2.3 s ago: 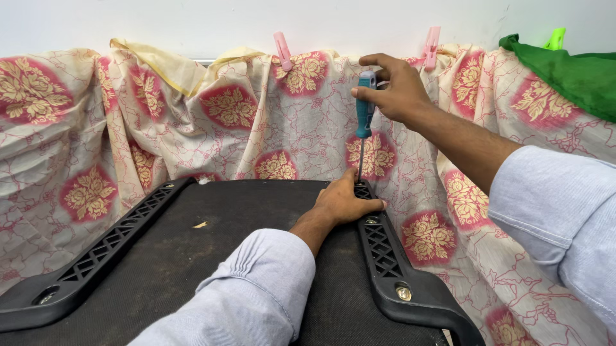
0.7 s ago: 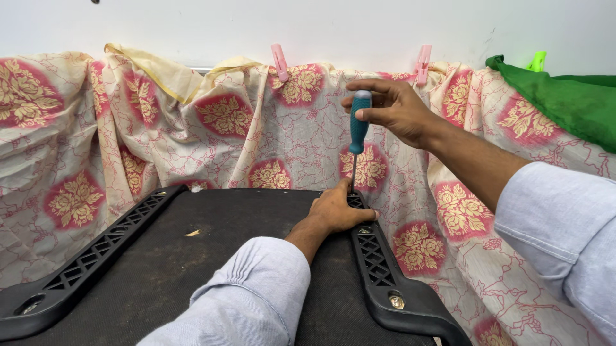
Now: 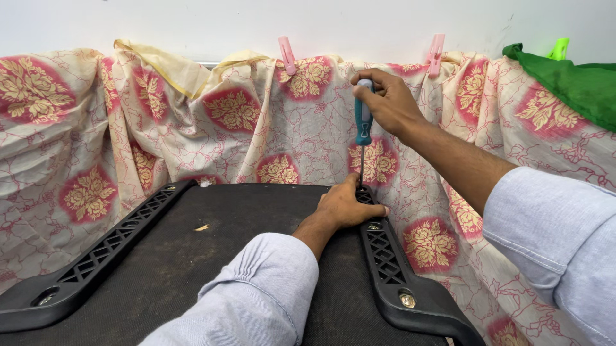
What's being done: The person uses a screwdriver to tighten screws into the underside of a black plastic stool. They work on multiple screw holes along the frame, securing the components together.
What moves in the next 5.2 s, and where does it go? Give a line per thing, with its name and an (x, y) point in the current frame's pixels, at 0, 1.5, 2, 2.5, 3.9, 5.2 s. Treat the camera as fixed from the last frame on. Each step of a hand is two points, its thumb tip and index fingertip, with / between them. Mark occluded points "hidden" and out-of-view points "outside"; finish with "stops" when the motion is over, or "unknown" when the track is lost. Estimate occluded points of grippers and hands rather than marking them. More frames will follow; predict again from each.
teal-handled screwdriver: (363, 131) (372, 130) (371, 129) (360, 132) (379, 134) (374, 122)
left hand: (385, 215)/(357, 177) (384, 213)/(354, 175) (383, 214)/(354, 177) (383, 214)/(353, 175) (383, 119)/(391, 99) (378, 129)/(350, 66)
right hand: (356, 92)/(353, 84) (374, 103)/(365, 75) (369, 104)/(373, 73) (351, 106)/(350, 74) (375, 106)/(375, 76) (362, 222)/(377, 200)

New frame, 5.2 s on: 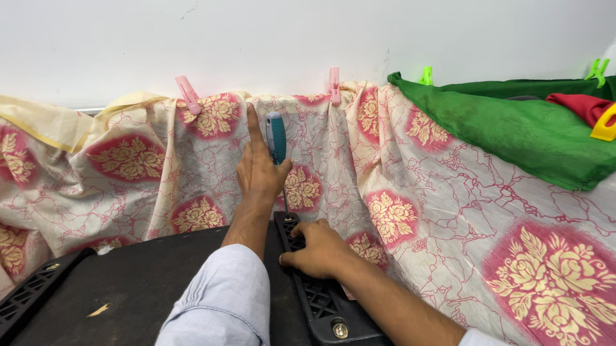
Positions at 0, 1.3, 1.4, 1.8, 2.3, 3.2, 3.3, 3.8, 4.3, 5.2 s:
teal-handled screwdriver: (280, 159) (273, 165) (274, 166) (289, 166) (269, 167) (285, 168) (284, 169) (293, 165) (295, 165) (279, 167)
left hand: (287, 164)/(246, 108) (274, 129)/(263, 115) (276, 129)/(266, 112) (289, 135)/(291, 112) (285, 128)/(261, 120) (302, 133)/(274, 124) (296, 128)/(275, 119) (297, 124)/(302, 111) (315, 130)/(294, 124) (275, 111)/(291, 119)

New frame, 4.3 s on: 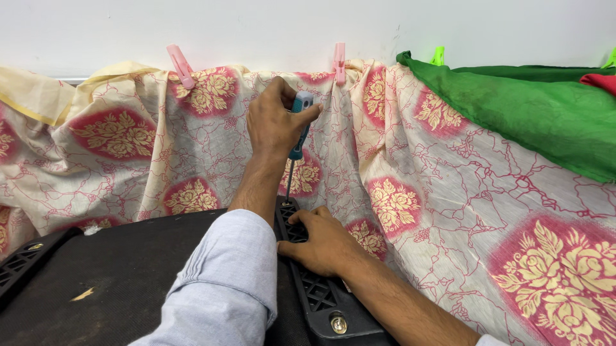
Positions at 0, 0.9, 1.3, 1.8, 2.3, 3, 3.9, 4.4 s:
teal-handled screwdriver: (296, 145) (279, 146) (282, 143) (273, 148) (276, 147) (290, 145) (273, 147) (264, 151)
left hand: (318, 107)/(296, 100) (275, 84)/(293, 94) (273, 91)/(284, 90) (276, 105)/(252, 104) (270, 84)/(273, 90) (309, 94)/(290, 105) (266, 90)/(276, 84) (268, 100)/(245, 103)

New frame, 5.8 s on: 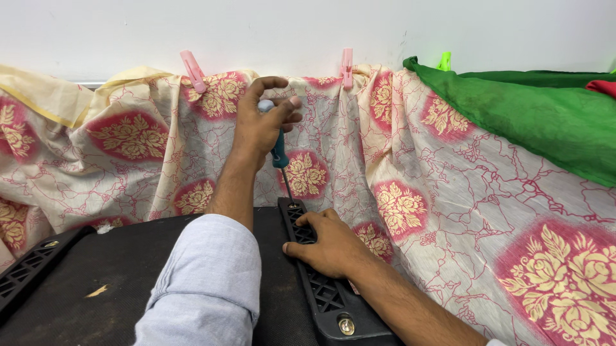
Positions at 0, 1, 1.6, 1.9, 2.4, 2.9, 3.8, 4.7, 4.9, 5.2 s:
teal-handled screwdriver: (278, 153) (272, 154) (284, 149) (300, 153) (290, 152) (288, 152) (288, 152) (287, 152) (282, 153) (288, 152)
left hand: (295, 97)/(283, 83) (285, 104)/(270, 94) (290, 107)/(277, 102) (334, 119)/(297, 107) (315, 137)/(278, 112) (312, 203)/(281, 189) (308, 214)/(271, 214) (303, 212)/(272, 217) stops
right hand: (286, 252)/(302, 222) (286, 252)/(302, 222) (288, 252)/(302, 223) (291, 238)/(308, 211) (299, 97)/(316, 82) (278, 115)/(284, 98) (272, 122)/(279, 102) (275, 120)/(282, 104) (266, 127)/(273, 100) (275, 122)/(277, 103)

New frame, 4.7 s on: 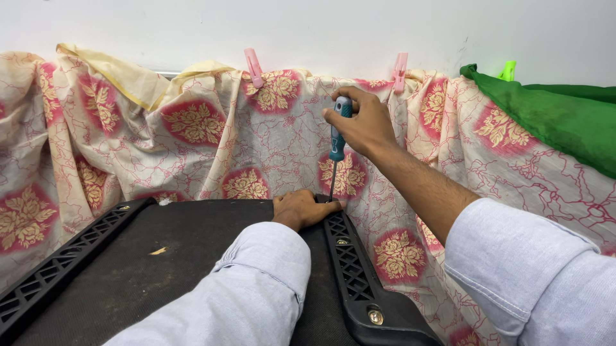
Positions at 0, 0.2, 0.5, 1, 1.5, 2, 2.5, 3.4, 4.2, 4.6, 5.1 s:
left hand: (343, 207)/(312, 209) (342, 208)/(311, 210) (342, 207)/(311, 207) (343, 206)/(315, 208) (341, 209)/(313, 212) (340, 208)/(314, 209) (335, 209)/(328, 201) stops
right hand: (330, 116)/(337, 102) (320, 122)/(329, 98) (330, 119)/(333, 101) (319, 130)/(327, 101) (315, 124)/(327, 94) (334, 127)/(346, 105) (324, 125)/(337, 102) (319, 117)/(324, 104) (326, 119)/(327, 93) (331, 118)/(332, 95) (335, 114)/(333, 102)

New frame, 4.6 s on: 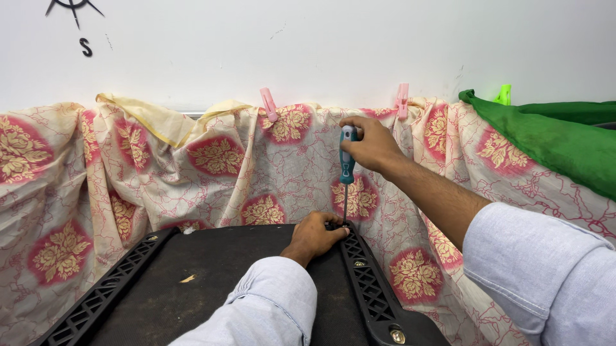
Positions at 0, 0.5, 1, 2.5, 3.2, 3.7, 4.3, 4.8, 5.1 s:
left hand: (347, 232)/(341, 224) (346, 232)/(340, 224) (347, 232)/(341, 223) (345, 232)/(339, 224) (345, 233)/(339, 225) (347, 232)/(323, 219) (349, 231)/(325, 226) stops

